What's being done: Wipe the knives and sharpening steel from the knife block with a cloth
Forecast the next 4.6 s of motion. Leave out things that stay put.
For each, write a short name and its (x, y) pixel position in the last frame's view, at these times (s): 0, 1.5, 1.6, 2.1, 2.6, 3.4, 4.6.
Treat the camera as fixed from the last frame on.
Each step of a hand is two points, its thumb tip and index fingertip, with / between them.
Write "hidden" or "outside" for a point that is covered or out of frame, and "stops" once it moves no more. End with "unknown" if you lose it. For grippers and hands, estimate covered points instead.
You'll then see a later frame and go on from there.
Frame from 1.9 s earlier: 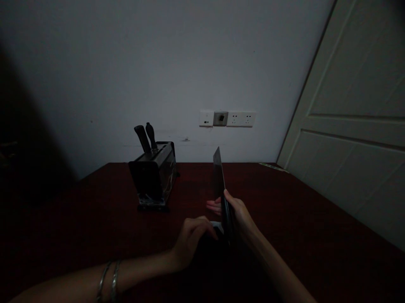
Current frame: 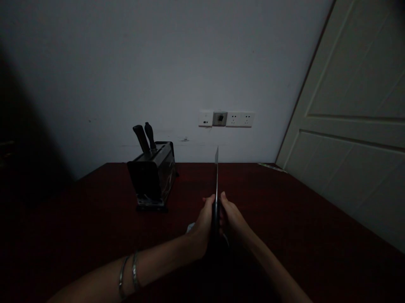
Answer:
steel cleaver with black handle: (216, 187) (200, 178) (200, 177) (205, 182) (206, 186) stops
black and grey cloth: (212, 242) (216, 226) (221, 214) (234, 155) (202, 159) (196, 179) (203, 166)
left hand: (213, 195)/(221, 215) (193, 186)/(192, 204) (193, 186)/(191, 204) (195, 191)/(195, 209) (196, 194)/(195, 214) (193, 195)/(194, 213) (195, 196)/(195, 216)
right hand: (218, 192)/(211, 210) (224, 231)/(213, 223) (229, 215)/(223, 212) (241, 154)/(239, 155) (208, 165)/(201, 159) (205, 187)/(196, 180) (209, 169)/(202, 162)

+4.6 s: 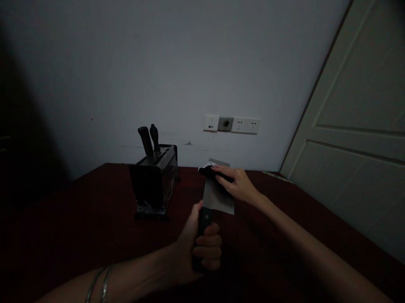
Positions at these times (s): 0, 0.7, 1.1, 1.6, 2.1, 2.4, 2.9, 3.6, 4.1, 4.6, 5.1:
steel cleaver with black handle: (215, 199) (203, 187) (206, 202) (206, 204) (203, 202) (210, 211) (210, 196) (214, 218) (211, 214) stops
black and grey cloth: (214, 175) (197, 204) (211, 170) (211, 188) (208, 196) (212, 168) (196, 215) (213, 174) (207, 192) (207, 190) (210, 184)
left hand: (202, 206)/(205, 233) (190, 204)/(191, 230) (193, 210)/(191, 239) (194, 212)/(191, 240) (191, 210)/(190, 242) (197, 221)/(195, 262) (198, 220)/(195, 254) (203, 225)/(194, 269) (201, 222)/(194, 260) (201, 220)/(194, 254) (203, 223)/(194, 258)
right hand: (218, 177)/(210, 169) (207, 214)/(194, 205) (217, 175)/(210, 166) (219, 197)/(209, 186) (219, 208)/(207, 198) (220, 176)/(211, 168) (211, 230)/(197, 218) (214, 181)/(212, 173) (209, 194)/(207, 193) (207, 194)/(206, 195) (211, 191)/(208, 191)

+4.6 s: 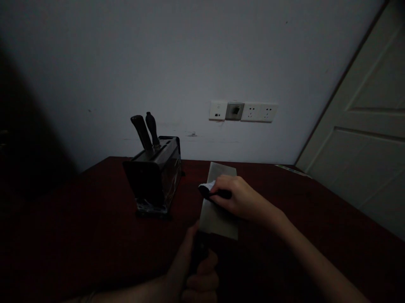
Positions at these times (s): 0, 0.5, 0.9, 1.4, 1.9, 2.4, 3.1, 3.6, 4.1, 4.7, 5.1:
steel cleaver with black handle: (216, 218) (218, 220) (216, 216) (218, 218) (220, 223) (220, 219) (211, 209) (221, 219) (215, 192) (214, 207) (212, 210)
black and grey cloth: (212, 191) (216, 184) (214, 185) (215, 185) (216, 190) (224, 171) (206, 201) (222, 171) (205, 206) (220, 195) (210, 190)
left hand: (205, 227)/(196, 273) (208, 231)/(196, 279) (204, 226)/(197, 271) (205, 228)/(197, 273) (207, 232)/(197, 279) (205, 232)/(195, 287) (198, 219)/(195, 264) (205, 228)/(197, 279) (197, 216)/(193, 262) (210, 249)/(191, 264) (217, 265)/(192, 269)
right hand: (213, 196)/(211, 197) (217, 192)/(214, 192) (214, 193)/(210, 193) (216, 194)/(212, 193) (218, 198)/(214, 197) (223, 176)/(218, 174) (208, 208)/(201, 210) (224, 176)/(217, 175) (211, 211)/(201, 214) (220, 198)/(207, 192) (212, 196)/(203, 188)

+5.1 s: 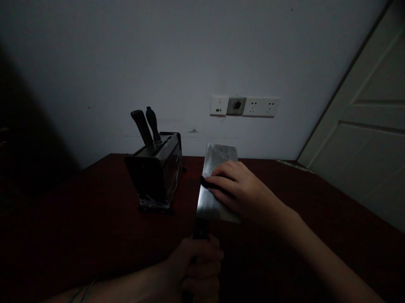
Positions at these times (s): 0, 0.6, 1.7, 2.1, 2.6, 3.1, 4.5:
steel cleaver with black handle: (214, 204) (214, 199) (222, 196) (217, 196) (222, 196) (222, 193) (218, 188)
black and grey cloth: (212, 184) (233, 212) (234, 231) (236, 231) (237, 234) (234, 237) (246, 222)
left hand: (220, 257)/(195, 261) (221, 253)/(199, 256) (224, 261)/(206, 263) (222, 259)/(205, 262) (225, 269)/(206, 267) (224, 269)/(203, 269) (228, 242)/(210, 249)
right hand: (214, 190)/(205, 182) (216, 204)/(207, 198) (216, 221)/(204, 222) (220, 224)/(210, 228) (217, 227)/(209, 232) (213, 225)/(206, 230) (223, 212)/(215, 219)

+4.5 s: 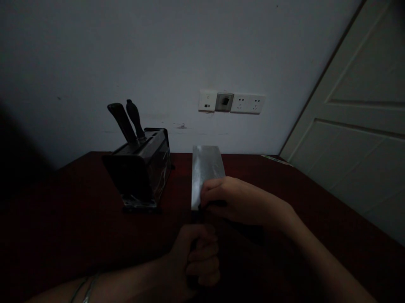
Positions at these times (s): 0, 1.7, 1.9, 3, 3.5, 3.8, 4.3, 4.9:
steel cleaver with black handle: (204, 185) (211, 185) (210, 189) (205, 182) (212, 176) (213, 177) (216, 182) (208, 178)
black and grey cloth: (231, 217) (239, 229) (242, 214) (261, 201) (261, 201) (261, 201) (258, 205) (246, 212)
left hand: (213, 238)/(195, 246) (218, 253)/(197, 258) (219, 245)/(199, 249) (211, 207)/(215, 222) (220, 217)/(212, 225) (222, 221)/(216, 222) (224, 223)/(217, 227) (217, 219)/(216, 222)
right hand: (208, 208)/(200, 216) (217, 213)/(211, 217) (225, 201)/(218, 207) (236, 180)/(226, 180) (235, 181)/(223, 181) (236, 181)/(224, 181) (232, 188)/(222, 190) (222, 199)/(217, 202)

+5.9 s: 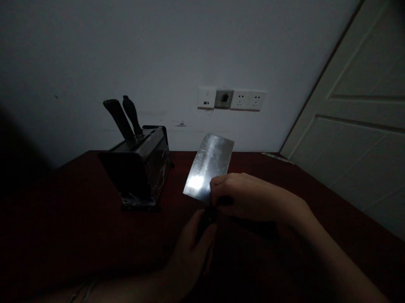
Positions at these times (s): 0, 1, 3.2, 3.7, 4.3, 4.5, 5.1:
steel cleaver with black handle: (206, 178) (206, 179) (196, 177) (195, 174) (196, 177) (197, 177) (205, 172)
black and grey cloth: (247, 219) (247, 222) (219, 242) stops
left hand: (217, 223)/(218, 225) (216, 224)/(215, 226) (205, 210)/(206, 218) (203, 204)/(204, 214) (205, 208)/(209, 214) (206, 209)/(209, 215) (209, 218)/(212, 207)
right hand: (224, 206)/(218, 210) (222, 206)/(217, 209) (206, 201)/(200, 202) (207, 180)/(215, 198) (199, 199)/(206, 215) (197, 200)/(204, 216) (200, 202)/(208, 216)

